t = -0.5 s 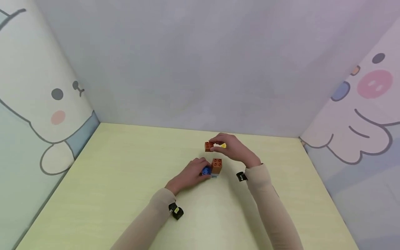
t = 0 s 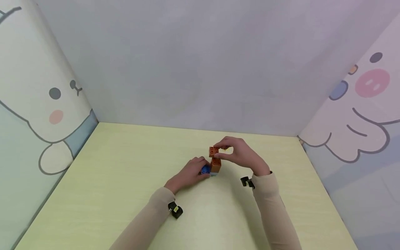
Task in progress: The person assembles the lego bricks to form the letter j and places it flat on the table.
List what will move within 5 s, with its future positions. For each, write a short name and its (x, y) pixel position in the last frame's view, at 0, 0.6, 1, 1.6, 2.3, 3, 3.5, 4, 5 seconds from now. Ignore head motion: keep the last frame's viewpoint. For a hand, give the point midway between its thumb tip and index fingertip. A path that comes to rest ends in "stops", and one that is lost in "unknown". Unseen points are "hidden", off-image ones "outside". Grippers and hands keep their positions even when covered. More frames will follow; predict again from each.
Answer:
small orange square brick: (214, 151) (217, 159) (217, 159) (217, 159) (216, 159) (216, 160) (215, 159) (216, 149) (213, 153)
left hand: (210, 172) (210, 172) (211, 172) (211, 172) (210, 171) (207, 171) (196, 174) (196, 169) (197, 170)
right hand: (215, 154) (219, 161) (219, 161) (218, 162) (218, 162) (220, 163) (217, 168) (217, 164) (216, 168)

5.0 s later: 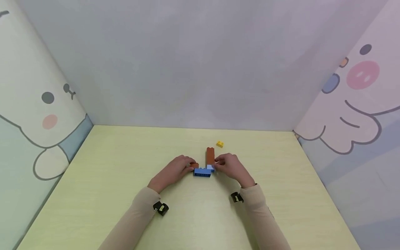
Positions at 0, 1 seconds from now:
left hand: (194, 169) (183, 171)
right hand: (213, 166) (217, 145)

